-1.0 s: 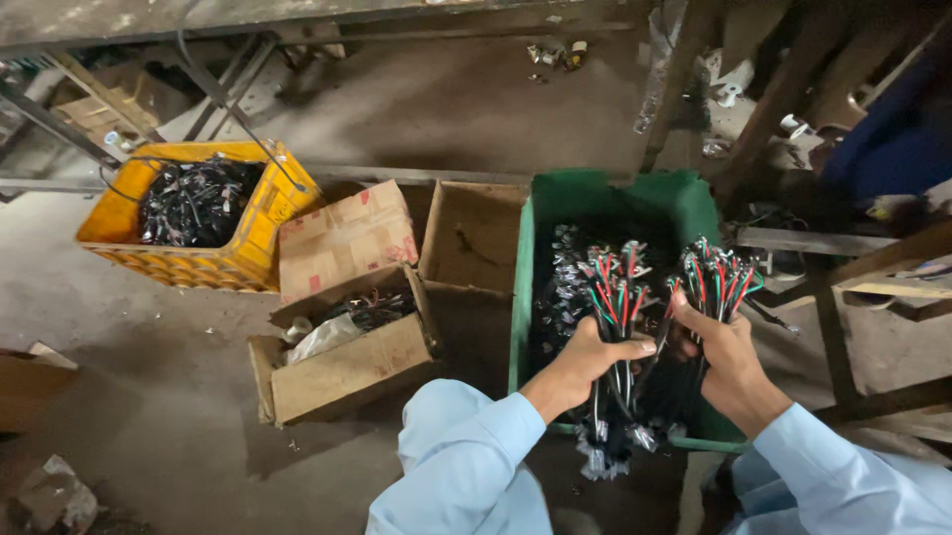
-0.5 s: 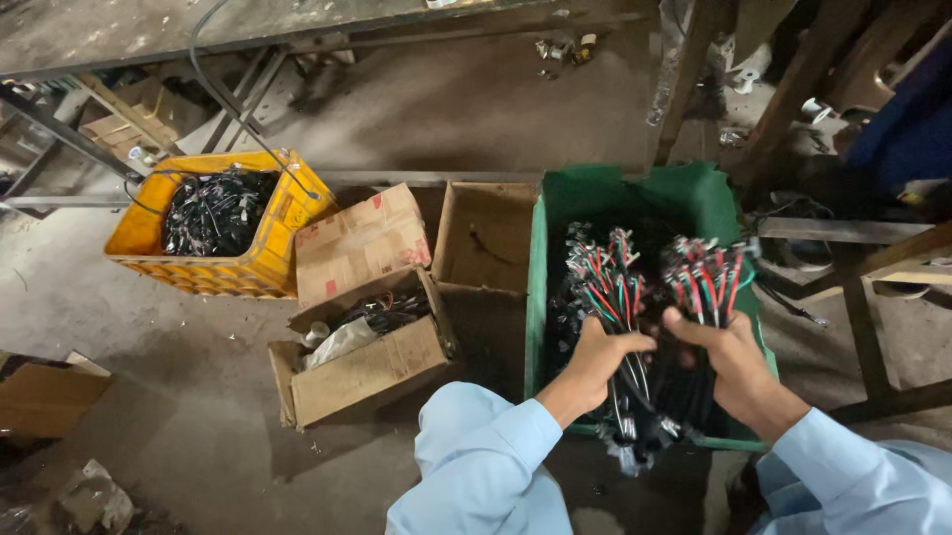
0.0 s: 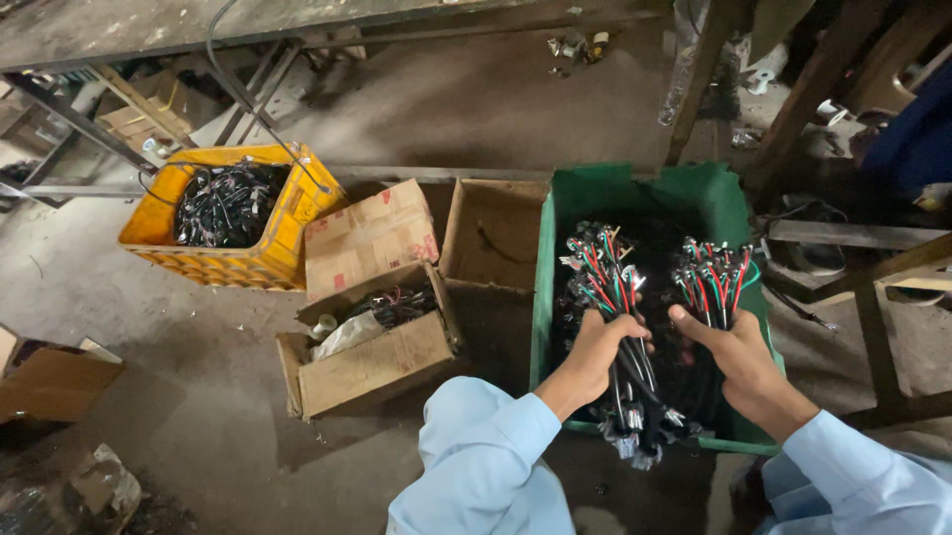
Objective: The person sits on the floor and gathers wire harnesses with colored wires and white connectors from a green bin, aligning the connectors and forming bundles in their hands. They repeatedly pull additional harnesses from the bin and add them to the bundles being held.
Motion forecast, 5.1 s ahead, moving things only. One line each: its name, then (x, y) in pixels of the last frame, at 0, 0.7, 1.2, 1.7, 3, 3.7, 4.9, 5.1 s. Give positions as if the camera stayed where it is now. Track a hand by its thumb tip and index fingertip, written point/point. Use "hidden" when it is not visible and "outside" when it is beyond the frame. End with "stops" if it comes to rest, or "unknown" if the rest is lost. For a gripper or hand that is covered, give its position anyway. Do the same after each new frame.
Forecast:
bundle of wire harnesses: (620, 339) (631, 348) (573, 323) (609, 307) (606, 335) (626, 332) (343, 306) (399, 281)
bundle of wire harnesses: (708, 330) (711, 333) (769, 327) (716, 350) (754, 324) (704, 343) (574, 179) (571, 182)
left hand: (637, 329)/(638, 307) (643, 330)/(642, 330) (585, 270)/(575, 286) (658, 325)/(639, 284) (618, 314)/(632, 307) (661, 318)/(646, 288) (349, 281)/(348, 281) (418, 275)/(413, 274)
right hand: (674, 315)/(681, 325) (683, 334)/(677, 329) (752, 302)/(744, 308) (682, 350)/(687, 338) (724, 304)/(731, 312) (656, 350)/(664, 336) (544, 169)/(564, 157) (534, 167)/(548, 168)

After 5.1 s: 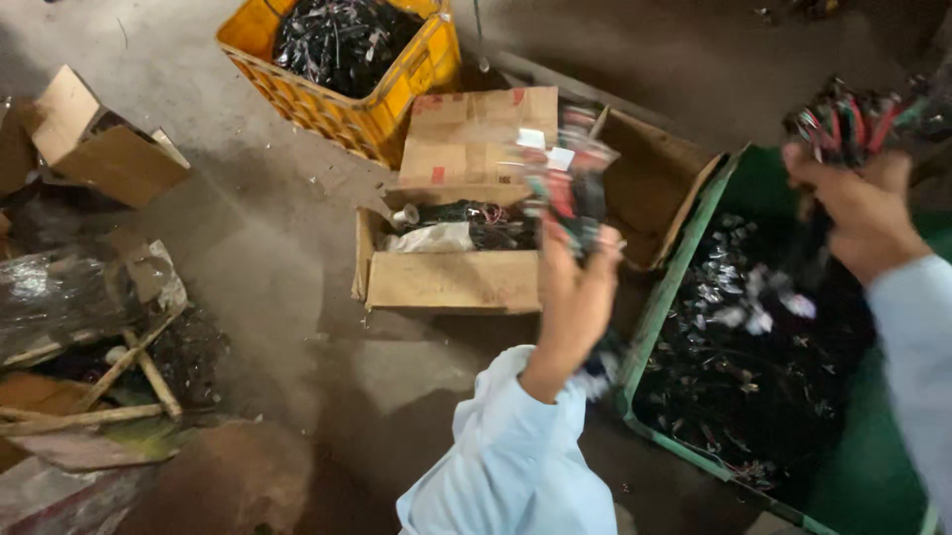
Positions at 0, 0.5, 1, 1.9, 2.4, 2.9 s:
bundle of wire harnesses: (577, 230) (840, 388) (915, 439) (820, 381) (825, 411) (812, 423)
bundle of wire harnesses: (833, 186) outside outside outside outside outside
left hand: (609, 235)/(594, 227) (858, 382)/(880, 380) outside (883, 365)/(870, 369) (866, 464)/(873, 433) (846, 461)/(811, 450)
right hand: (791, 147)/(808, 154) (930, 455)/(944, 443) outside outside outside outside

